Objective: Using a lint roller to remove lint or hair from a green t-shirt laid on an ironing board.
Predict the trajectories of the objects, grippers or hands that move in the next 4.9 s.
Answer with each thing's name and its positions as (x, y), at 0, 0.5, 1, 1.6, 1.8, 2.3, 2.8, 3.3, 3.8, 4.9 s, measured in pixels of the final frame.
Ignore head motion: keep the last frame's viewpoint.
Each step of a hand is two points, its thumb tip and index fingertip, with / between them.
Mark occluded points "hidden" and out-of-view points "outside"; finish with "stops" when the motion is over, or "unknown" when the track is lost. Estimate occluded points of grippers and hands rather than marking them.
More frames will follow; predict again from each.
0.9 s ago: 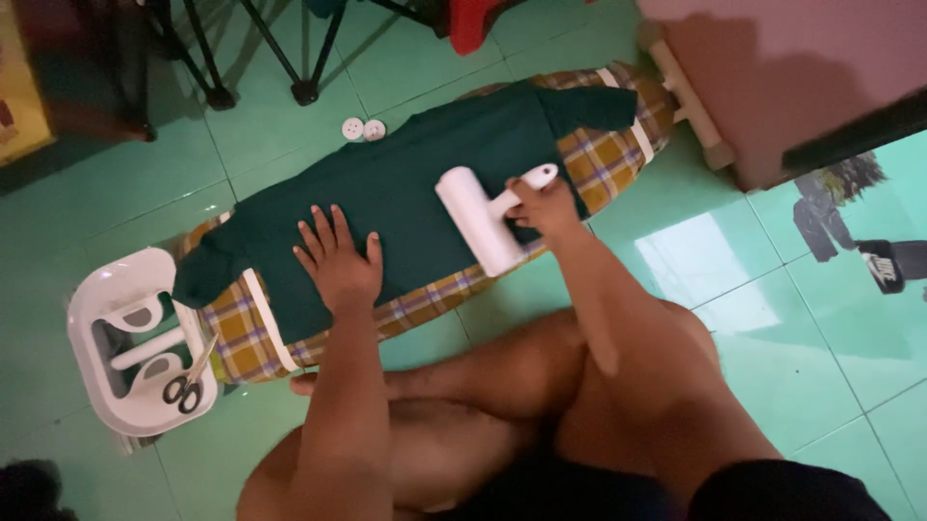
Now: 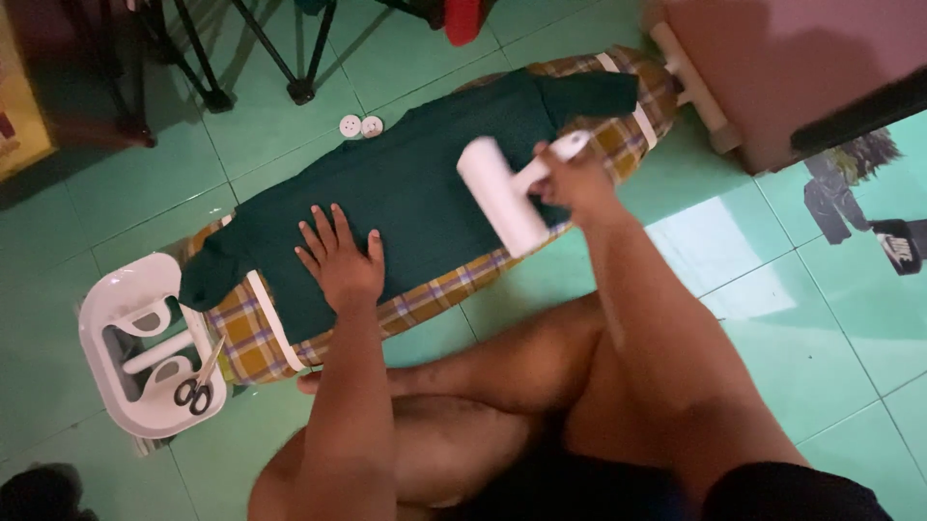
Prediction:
white lint roller: (510, 194) (578, 136) (509, 175) (467, 205) (531, 164) (445, 193) (519, 146) (550, 153) (473, 211) (570, 163)
right hand: (547, 146)/(551, 154) (604, 106)/(618, 117) (540, 171)/(547, 158) (503, 169)/(504, 172) (567, 137)/(566, 141) (488, 160)/(487, 166) (562, 120)/(564, 125) (591, 117)/(596, 122) (502, 177)/(506, 172) (614, 121)/(629, 118)

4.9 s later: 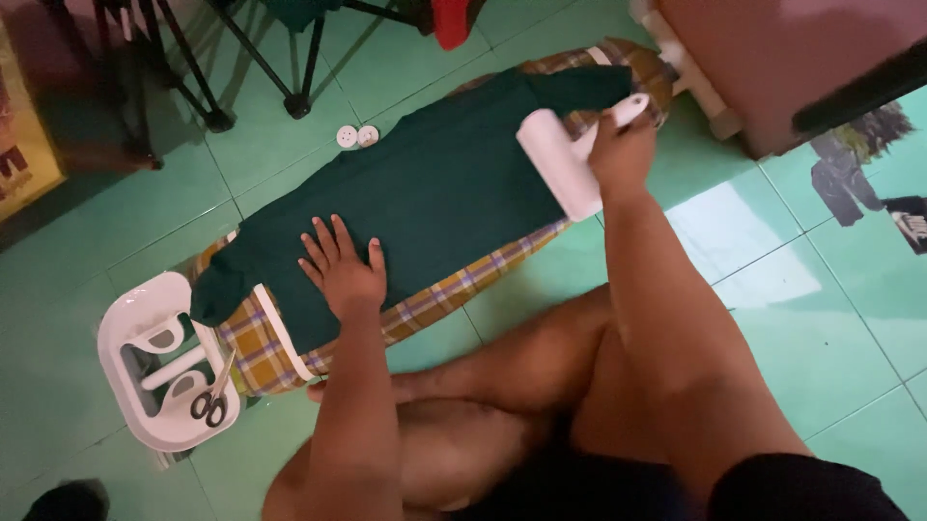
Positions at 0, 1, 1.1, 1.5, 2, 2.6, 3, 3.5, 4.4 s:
white lint roller: (566, 161) (525, 140) (470, 186) (545, 161) (465, 202) (596, 120) (493, 175) (558, 135) (473, 197)
right hand: (608, 116)/(624, 113) (570, 117)/(585, 106) (516, 146)/(520, 152) (568, 123)/(580, 129) (500, 159)/(499, 163) (641, 91)/(645, 104) (538, 134)/(549, 138) (601, 106)/(611, 101) (508, 156)/(512, 170)

